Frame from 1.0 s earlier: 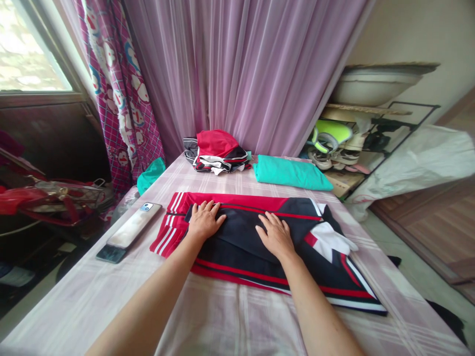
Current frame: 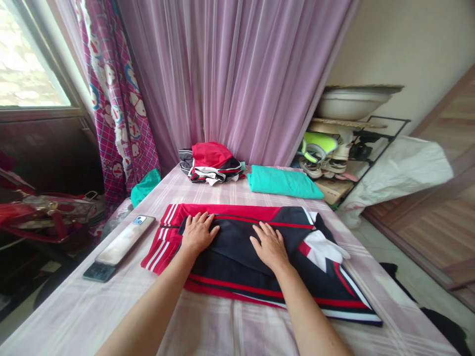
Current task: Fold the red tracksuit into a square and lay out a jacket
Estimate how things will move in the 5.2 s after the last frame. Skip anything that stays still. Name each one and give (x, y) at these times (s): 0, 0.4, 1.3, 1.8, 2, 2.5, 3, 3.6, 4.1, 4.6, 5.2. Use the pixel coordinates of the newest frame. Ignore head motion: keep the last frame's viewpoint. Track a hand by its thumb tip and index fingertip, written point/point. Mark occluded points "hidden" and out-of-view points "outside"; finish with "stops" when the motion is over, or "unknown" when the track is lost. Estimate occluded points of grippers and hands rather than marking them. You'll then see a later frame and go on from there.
left hand: (219, 226)/(215, 214) (217, 226)/(214, 214) (217, 226)/(214, 214) (217, 226)/(213, 214) (217, 226)/(213, 213) (217, 225)/(212, 213) (215, 224)/(212, 213) (230, 229)/(224, 215) (197, 224)/(193, 213) (189, 227)/(185, 215) (181, 226)/(170, 216)
right hand: (253, 237)/(252, 226) (253, 236)/(252, 225) (278, 216)/(281, 209) (282, 208)/(289, 206) (258, 210)/(259, 202) (267, 212)/(268, 204) (257, 230)/(258, 219) stops

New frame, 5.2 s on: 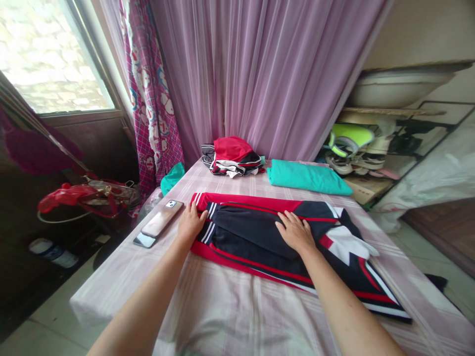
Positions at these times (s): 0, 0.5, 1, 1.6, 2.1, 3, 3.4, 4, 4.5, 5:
red and navy tracksuit top with striped hem: (276, 243) (276, 243) (276, 243) (276, 243) (280, 245) (297, 243) (294, 240) (291, 242) (260, 207) (252, 214)
left hand: (205, 211)/(196, 202) (198, 205)/(191, 208) (195, 208)/(186, 211) (195, 207)/(188, 208) (202, 200)/(198, 202) (272, 213)/(269, 207) (272, 234)/(268, 220) (251, 199)/(243, 195) (221, 200)/(214, 198) (220, 207)/(214, 211)

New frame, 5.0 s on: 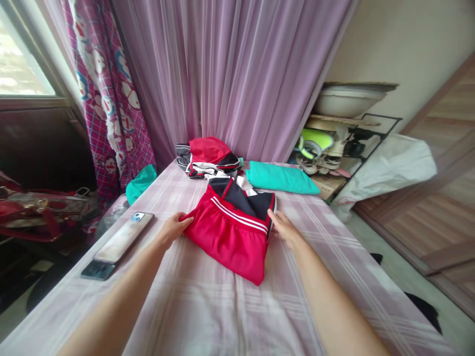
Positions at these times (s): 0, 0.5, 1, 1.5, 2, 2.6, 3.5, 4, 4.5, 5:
red and navy tracksuit top with striped hem: (234, 225) (229, 238) (228, 234) (228, 230) (228, 229) stops
left hand: (198, 218)/(191, 222) (195, 217)/(188, 218) (197, 210)/(193, 202) (202, 223)/(194, 229) (206, 223)/(200, 228) (190, 214)/(189, 223) (186, 216)/(183, 213) (215, 231)/(212, 216) (212, 232)/(212, 219) (193, 250)/(192, 248)

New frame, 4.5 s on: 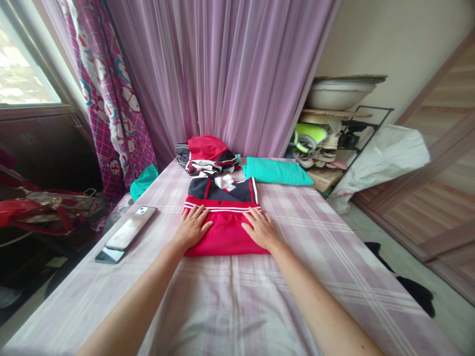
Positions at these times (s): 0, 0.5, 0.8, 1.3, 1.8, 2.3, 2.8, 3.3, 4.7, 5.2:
red and navy tracksuit top with striped hem: (224, 217) (224, 217) (224, 217) (224, 210) (224, 211) (221, 216) (221, 217) (221, 217) (222, 219) (236, 214)
left hand: (211, 222)/(210, 210) (193, 237)/(192, 236) (185, 260)/(191, 236) (179, 229)/(182, 223) (183, 186)/(183, 189) (193, 201)/(193, 191) (199, 202)/(197, 201) (212, 202)/(211, 195) (188, 212)/(179, 205) (199, 204)/(194, 190)
right hand: (244, 224)/(243, 213) (263, 255)/(257, 229) (266, 249)/(257, 231) (272, 231)/(266, 224) (267, 185)/(266, 185) (248, 201)/(250, 194) (236, 198)/(236, 191) (217, 201)/(220, 195) (255, 213)/(260, 218) (271, 210)/(272, 212)

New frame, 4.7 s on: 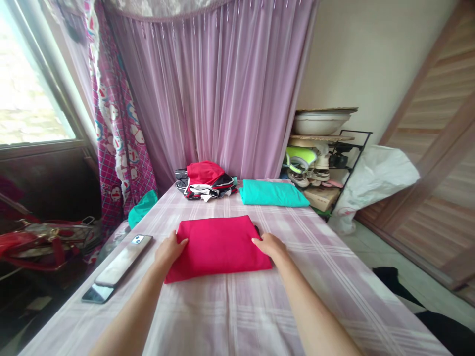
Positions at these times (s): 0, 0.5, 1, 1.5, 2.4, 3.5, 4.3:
red and navy tracksuit top with striped hem: (218, 246) (233, 241) stops
left hand: (185, 239)/(176, 232) (195, 231)/(191, 216) (219, 221)/(216, 216) (218, 223)/(216, 217) (218, 222)/(216, 217) (221, 232)/(218, 222) (212, 231)/(211, 225)
right hand: (253, 239)/(258, 244) (268, 235)/(271, 237) (224, 220)/(224, 214) (227, 222)/(229, 219) (243, 221)/(242, 215) (251, 236)/(250, 226) (226, 225)/(226, 219)

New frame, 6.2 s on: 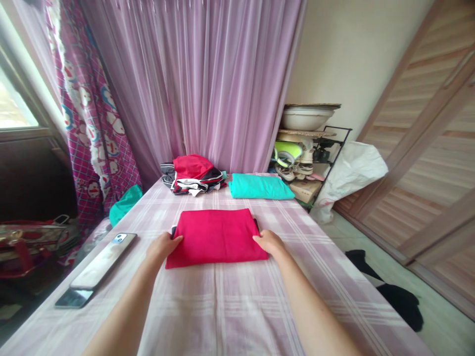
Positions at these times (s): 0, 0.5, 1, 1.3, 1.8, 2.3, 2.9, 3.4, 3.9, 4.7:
red and navy tracksuit top with striped hem: (217, 236) (223, 213) (257, 183) stops
red jacket with dark panels and white trim: (194, 172) (194, 172) (194, 172) (194, 172) (194, 172) (195, 168) (196, 171) (204, 190) (207, 201) (228, 209)
left hand: (180, 236)/(173, 242) (198, 205)/(197, 201) unknown
right hand: (254, 235)/(257, 240) (251, 205)/(251, 202) (281, 177)/(285, 174) (262, 205)/(263, 199) (244, 210)/(243, 206) (243, 210)/(239, 209) stops

